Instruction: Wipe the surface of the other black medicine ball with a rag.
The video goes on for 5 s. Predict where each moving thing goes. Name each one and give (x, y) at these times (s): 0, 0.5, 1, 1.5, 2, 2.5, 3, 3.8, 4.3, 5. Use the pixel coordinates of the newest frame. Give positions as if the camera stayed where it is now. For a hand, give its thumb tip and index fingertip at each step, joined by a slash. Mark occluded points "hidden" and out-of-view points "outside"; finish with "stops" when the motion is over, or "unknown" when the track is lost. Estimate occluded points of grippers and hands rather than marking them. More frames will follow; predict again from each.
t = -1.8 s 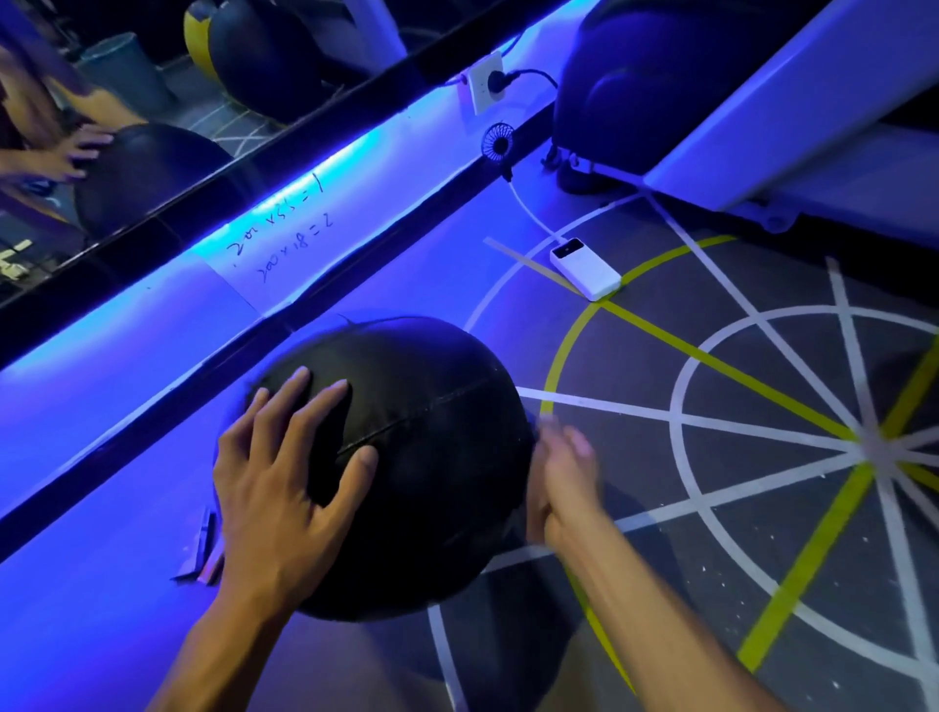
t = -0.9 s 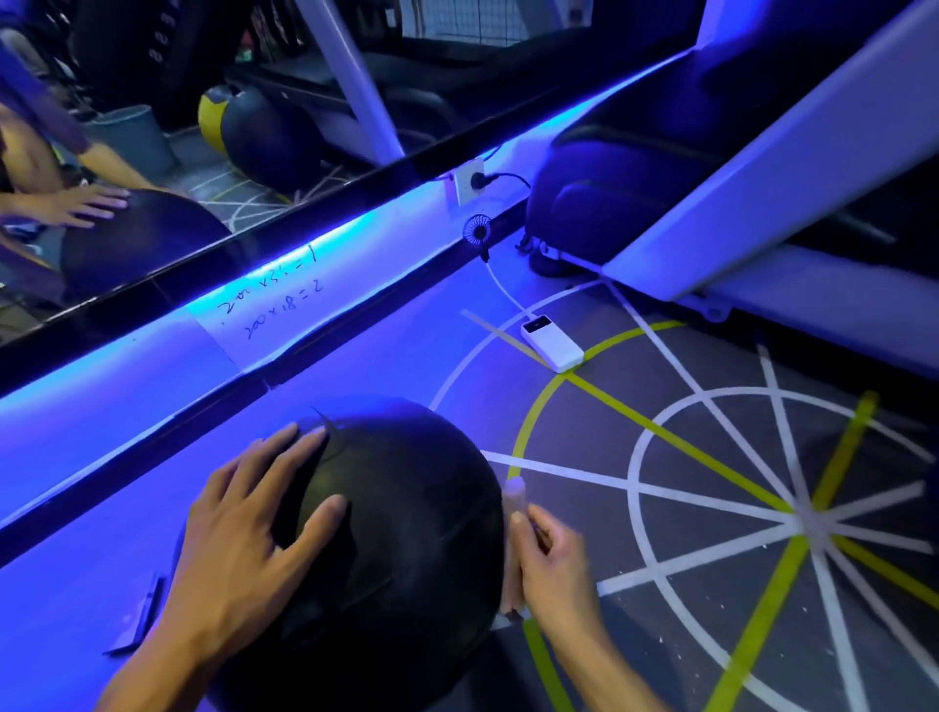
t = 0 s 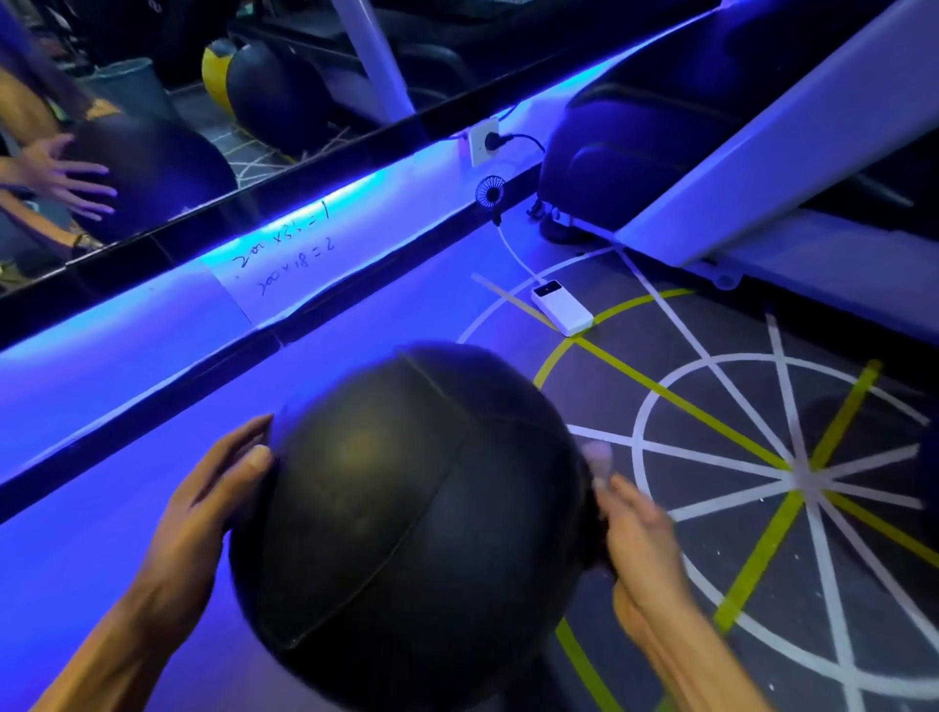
black 3KG medicine ball: (411, 526) (462, 488) (471, 497) (482, 533) (536, 561) (576, 542) (530, 490) (521, 495) (513, 530) (504, 530)
small pinkish rag: (596, 484) (628, 453) (604, 403) (518, 390) (658, 425) (784, 442) (686, 416) (690, 444) (541, 400) (644, 477)
left hand: (262, 458)/(281, 418) (340, 459)/(325, 406) (358, 481)/(335, 419) (422, 562)/(378, 469) (372, 475)/(371, 484) (406, 454)/(418, 422) (421, 469)/(402, 420) (426, 417)/(414, 371) (427, 491)/(413, 414) (416, 506)/(407, 429)
right hand: (592, 480)/(573, 479) (631, 460)/(617, 480) (601, 428)/(578, 409) (522, 425)/(490, 424) (658, 460)/(640, 442) (787, 480)/(747, 439) (680, 429)/(662, 411) (691, 451)/(657, 436) (567, 435)/(532, 382) (640, 534)/(626, 468)

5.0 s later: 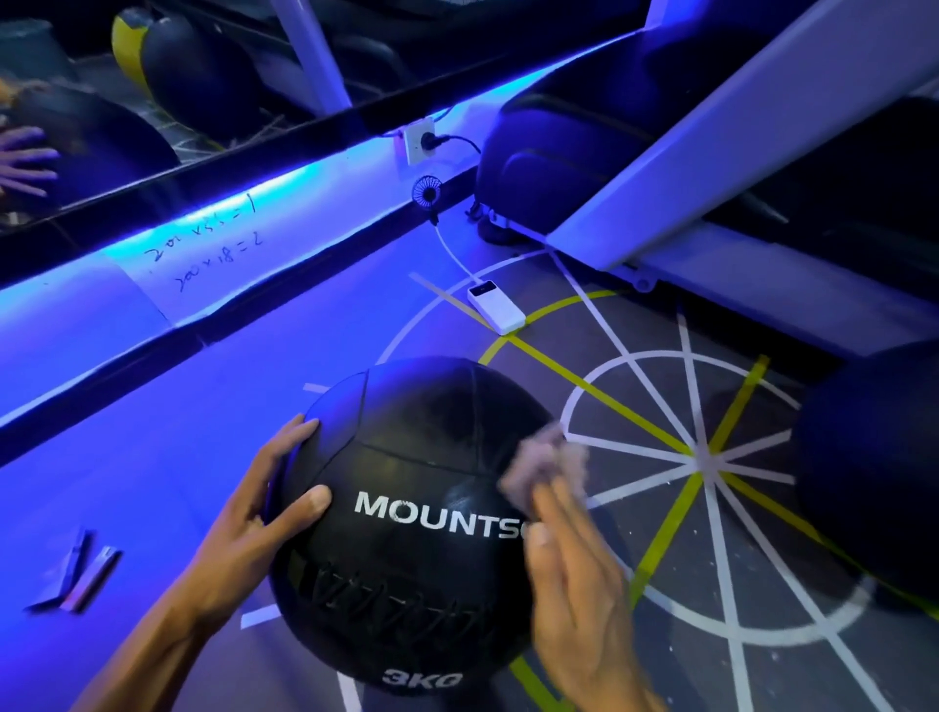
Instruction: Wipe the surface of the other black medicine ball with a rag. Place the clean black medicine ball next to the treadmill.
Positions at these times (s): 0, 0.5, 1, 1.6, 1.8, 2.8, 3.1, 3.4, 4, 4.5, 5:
black 3KG medicine ball: (418, 524) (422, 532) (420, 431) (423, 369) (434, 347) (613, 320) (707, 336) (715, 303) (716, 316) (731, 319) (748, 312)
small pinkish rag: (543, 467) (529, 385) (597, 445) (556, 381) (558, 367) (772, 335) (856, 354) (817, 349) (858, 293) (857, 380) (870, 346)
left hand: (327, 506)/(325, 430) (320, 542)/(315, 455) (314, 332)/(328, 346) (323, 332)/(307, 327) (344, 290)/(325, 296) (527, 281)/(496, 248) (635, 296)/(616, 269) (685, 306)/(665, 261) (645, 263)/(606, 288) (684, 258)/(654, 244) (726, 280)/(685, 236)
right hand: (536, 519)/(530, 459) (545, 367)/(501, 392) (589, 457)/(588, 430) (536, 360)/(529, 376) (556, 362)/(543, 378) (767, 325)/(749, 330) (817, 355)/(849, 346) (749, 359)/(818, 335) (807, 281)/(843, 297) (800, 360)/(836, 400) (828, 336)/(868, 349)

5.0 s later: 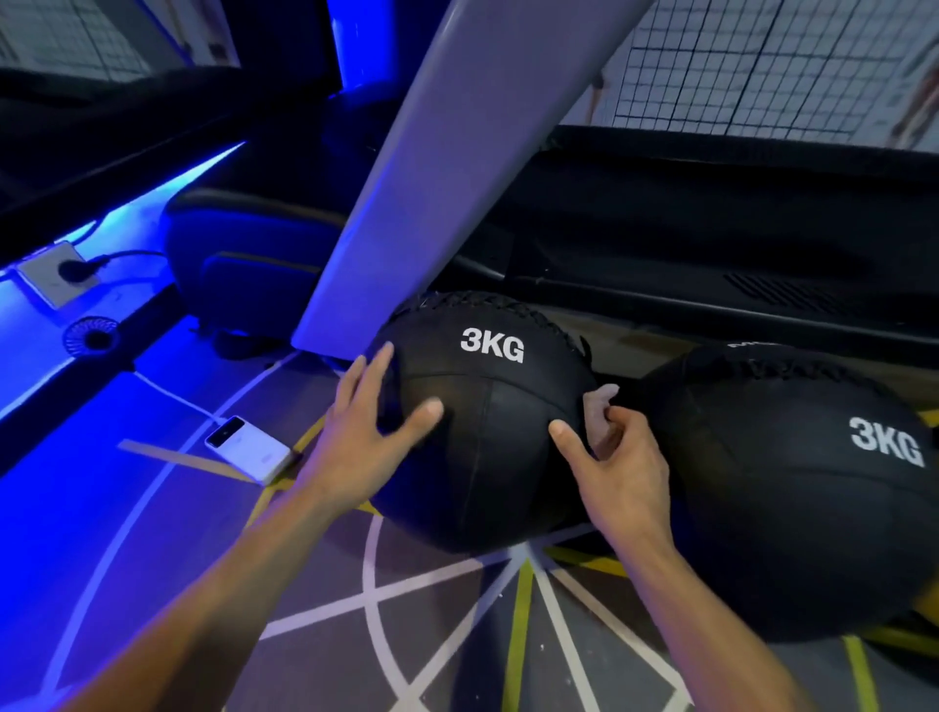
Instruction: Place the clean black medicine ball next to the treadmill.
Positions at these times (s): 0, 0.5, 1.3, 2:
black 3KG medicine ball: (477, 421) (480, 451) (480, 451) hidden
small pinkish rag: (599, 414) (620, 585) hidden hidden
left hand: (432, 404)/(388, 345) (450, 537)/(469, 529) unknown
right hand: (559, 421)/(600, 411) (650, 545)/(620, 527) unknown

